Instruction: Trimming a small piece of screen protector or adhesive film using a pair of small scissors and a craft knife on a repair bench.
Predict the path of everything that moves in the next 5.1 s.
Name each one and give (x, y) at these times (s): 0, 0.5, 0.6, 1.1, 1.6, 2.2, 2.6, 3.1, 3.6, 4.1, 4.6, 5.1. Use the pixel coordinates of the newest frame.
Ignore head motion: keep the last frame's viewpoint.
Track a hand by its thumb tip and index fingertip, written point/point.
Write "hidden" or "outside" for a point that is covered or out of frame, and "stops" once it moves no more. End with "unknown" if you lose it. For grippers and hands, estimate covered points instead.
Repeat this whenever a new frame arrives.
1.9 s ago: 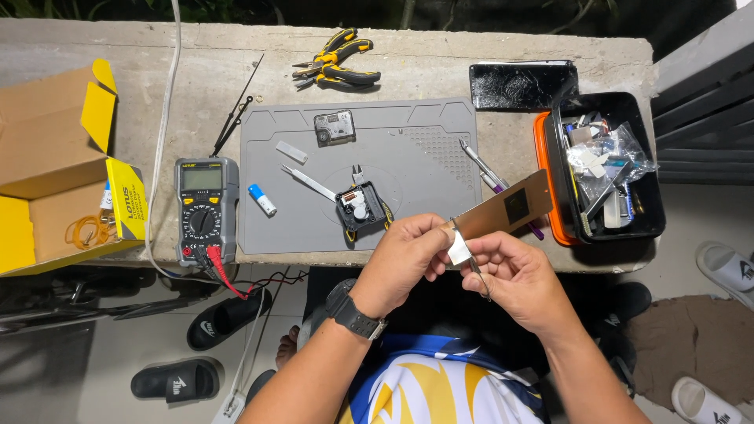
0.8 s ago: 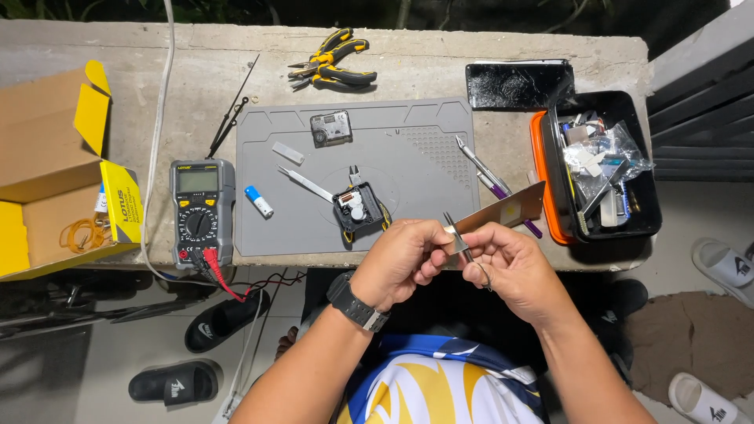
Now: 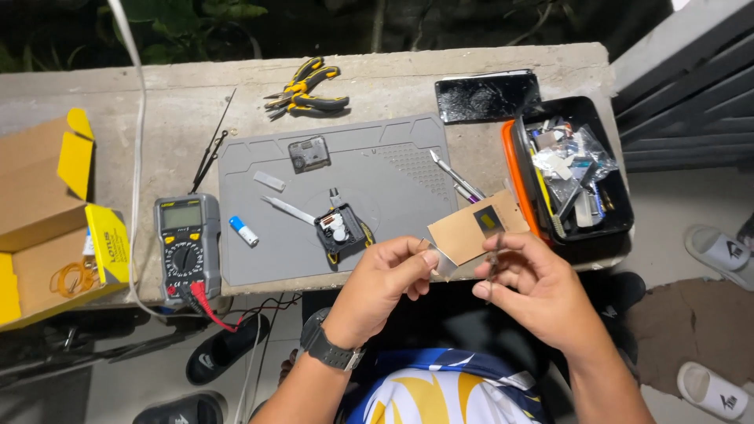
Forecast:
small metal scissors: (492, 266) (441, 274) (437, 272) (416, 258) (410, 264) (420, 253) (428, 237) (440, 261) (481, 236) (469, 227) (465, 230) (460, 234)
large copper-colored film sheet with black square: (477, 227) (477, 227) (477, 227) (459, 239) (457, 233) (483, 90) (491, 94) stops
small silver and copper film piece: (441, 263) (442, 252) (436, 244) (418, 223) (410, 227) (422, 211) (416, 198) (413, 234) (433, 233) (435, 251) (432, 260) (426, 257)
left hand: (434, 257)/(436, 267) (437, 249)/(448, 257) (429, 239)/(443, 248) (413, 222)/(422, 229) (404, 224)/(414, 236) (419, 210)/(429, 220) (420, 204)/(423, 203) (415, 237)/(413, 242) (427, 241)/(431, 233) (420, 244)/(424, 257) (419, 261)/(428, 259) (409, 264)/(415, 253)
right hand: (480, 292)/(488, 249) (440, 284)/(450, 284) (452, 283)/(420, 239) (480, 253)/(465, 214) (474, 215)/(473, 219) (497, 56)/(483, 42) (456, 221)/(448, 215) (442, 272)/(444, 241) (471, 245)/(467, 230) (451, 243)/(455, 222) (454, 246)/(448, 233) (442, 250)/(441, 240)

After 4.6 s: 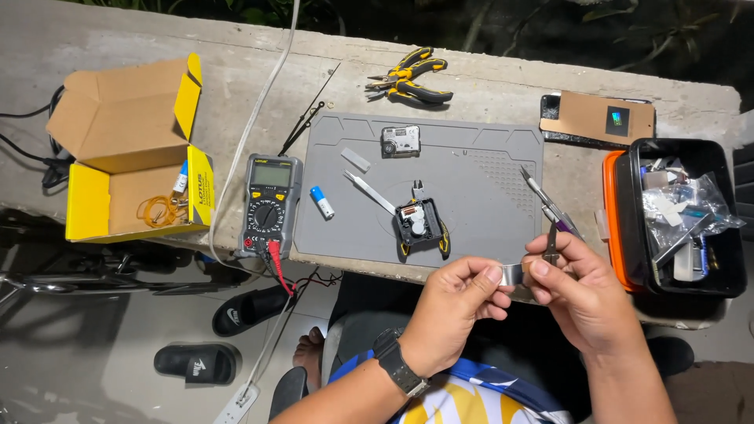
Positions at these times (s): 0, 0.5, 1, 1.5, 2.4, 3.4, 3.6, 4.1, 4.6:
small metal scissors: (550, 252) (543, 254) (544, 250) (503, 234) (494, 246) (517, 277) (506, 274) (495, 274) (502, 273)
small silver and copper film piece: (509, 274) (502, 269) (498, 252) (457, 228) (453, 228) (473, 265) (472, 268) stops
left hand: (499, 272)/(506, 272) (486, 272)/(492, 263) (480, 274)/(489, 266) (377, 241)/(380, 235) (386, 224)/(387, 220) (467, 265)/(467, 261) (456, 261)/(466, 263) (452, 260)/(453, 269) (450, 263)/(454, 268)
right hand: (535, 266)/(530, 251) (520, 267)/(519, 256) (518, 253)/(522, 245) (477, 231)/(479, 226) (468, 237)/(472, 238) (490, 279)/(496, 269) (485, 280)/(487, 266) (476, 283)/(473, 271) (479, 279)/(476, 268)

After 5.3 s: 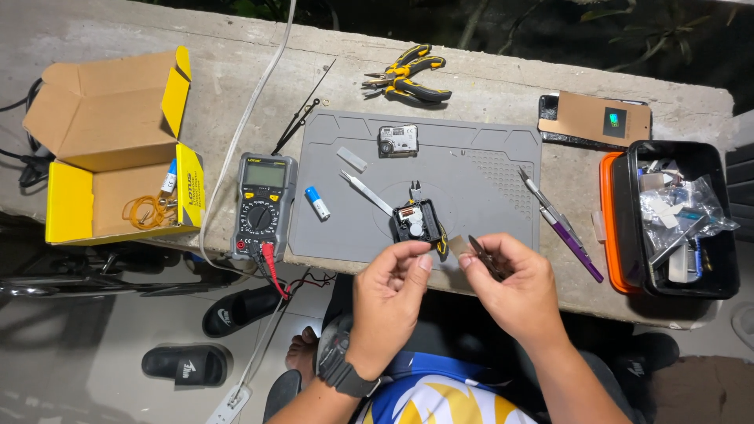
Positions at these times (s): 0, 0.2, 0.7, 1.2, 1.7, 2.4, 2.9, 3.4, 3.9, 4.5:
small metal scissors: (487, 259) (480, 256) (481, 253) (479, 254) (482, 247) (486, 244) (478, 241) (472, 243) (464, 243) (461, 246)
small silver and copper film piece: (461, 249) (456, 242) (457, 240) (453, 240) (455, 234) (453, 233) (451, 230) (447, 231) (442, 230) (438, 231)
left hand: (427, 260)/(430, 249) (418, 257)/(408, 220) (419, 254)/(406, 192) (419, 247)/(405, 191) (433, 256)/(403, 199) (437, 258)/(404, 202) (439, 262)/(411, 199) (433, 257)/(411, 197) stops
right hand: (465, 258)/(466, 256) (462, 252)/(465, 238) (464, 248)/(465, 239) (461, 250)/(461, 243) (467, 245)/(464, 238) (465, 239)/(463, 232) (461, 238)/(455, 232) (458, 239)/(449, 235) (456, 238)/(448, 235) (450, 239)/(440, 232)

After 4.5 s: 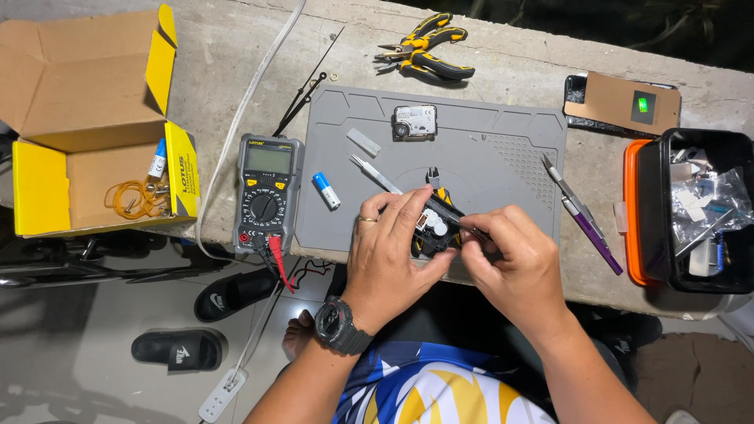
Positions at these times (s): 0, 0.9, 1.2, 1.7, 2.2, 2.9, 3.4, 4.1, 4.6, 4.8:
small metal scissors: (485, 244) (524, 227) (518, 232) (508, 211) stops
small silver and copper film piece: (457, 225) (469, 234) (468, 233) (464, 229) (462, 233) (463, 225) (463, 221) (461, 221) (468, 221) (471, 219)
left hand: (449, 252)/(433, 188) (451, 250)/(440, 193) (452, 249)/(445, 199) (450, 249)/(451, 206) (451, 247)/(450, 205) (451, 246)/(445, 209) (450, 248)/(446, 207) (449, 247)/(441, 203) (451, 248)/(441, 202) (458, 259)/(437, 198)
right hand: (469, 233)/(460, 227) (514, 233)/(504, 222) (510, 232)/(513, 211) (477, 248)/(477, 223) (472, 239)/(465, 230) (476, 234)/(467, 228) (473, 230)/(465, 226) (469, 227)/(463, 225) (473, 228)/(468, 228) (484, 229)/(478, 227)

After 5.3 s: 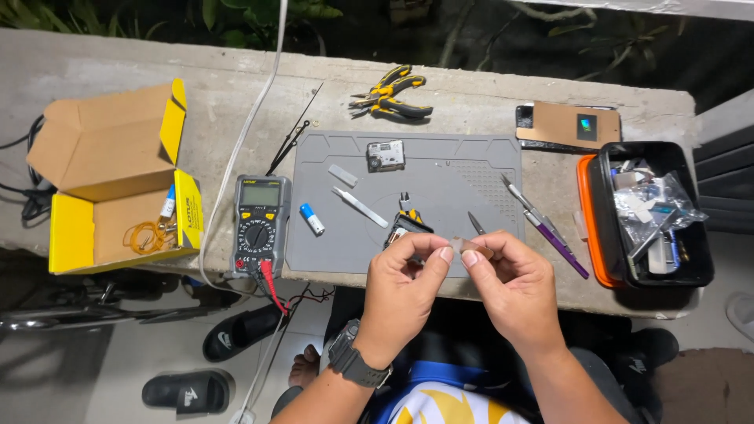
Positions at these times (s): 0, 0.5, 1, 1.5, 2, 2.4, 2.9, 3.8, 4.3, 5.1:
small metal scissors: (481, 230) (481, 230) (481, 230) (481, 230) (486, 247) (485, 254) (506, 267) (487, 280) (486, 275) (462, 268)
small silver and copper film piece: (458, 247) (491, 254) (520, 273) (493, 235) (484, 231) (481, 232) (477, 229) (481, 228) (476, 228) (435, 226)
left hand: (447, 252)/(449, 251) (482, 254)/(481, 258) (512, 281)/(520, 266) (490, 247)/(492, 244) (485, 247)/(485, 239) (477, 244)/(481, 237) (473, 240)/(483, 236) (480, 243)/(475, 235) (475, 244)/(471, 237) (437, 241)/(435, 241)
right hand: (467, 254)/(465, 255) (498, 260)/(499, 265) (531, 281)/(535, 290) (580, 259)/(573, 267) (501, 267)/(497, 256) (497, 262)/(485, 240) (522, 285)/(498, 244) (474, 304)/(484, 270) (477, 299)/(481, 267) (446, 300)/(451, 253)

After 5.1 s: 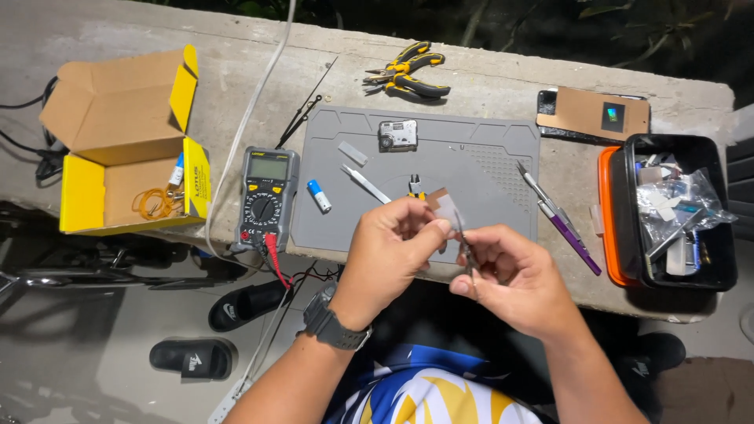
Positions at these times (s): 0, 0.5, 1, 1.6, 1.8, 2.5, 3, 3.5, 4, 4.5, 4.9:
small silver and copper film piece: (444, 208) (446, 196) (448, 198) (456, 199) (458, 201) (462, 203) stops
left hand: (446, 224)/(444, 224) (440, 215)/(439, 215) (445, 217)/(445, 216) (457, 220)/(454, 213) (461, 223)/(456, 217) stops

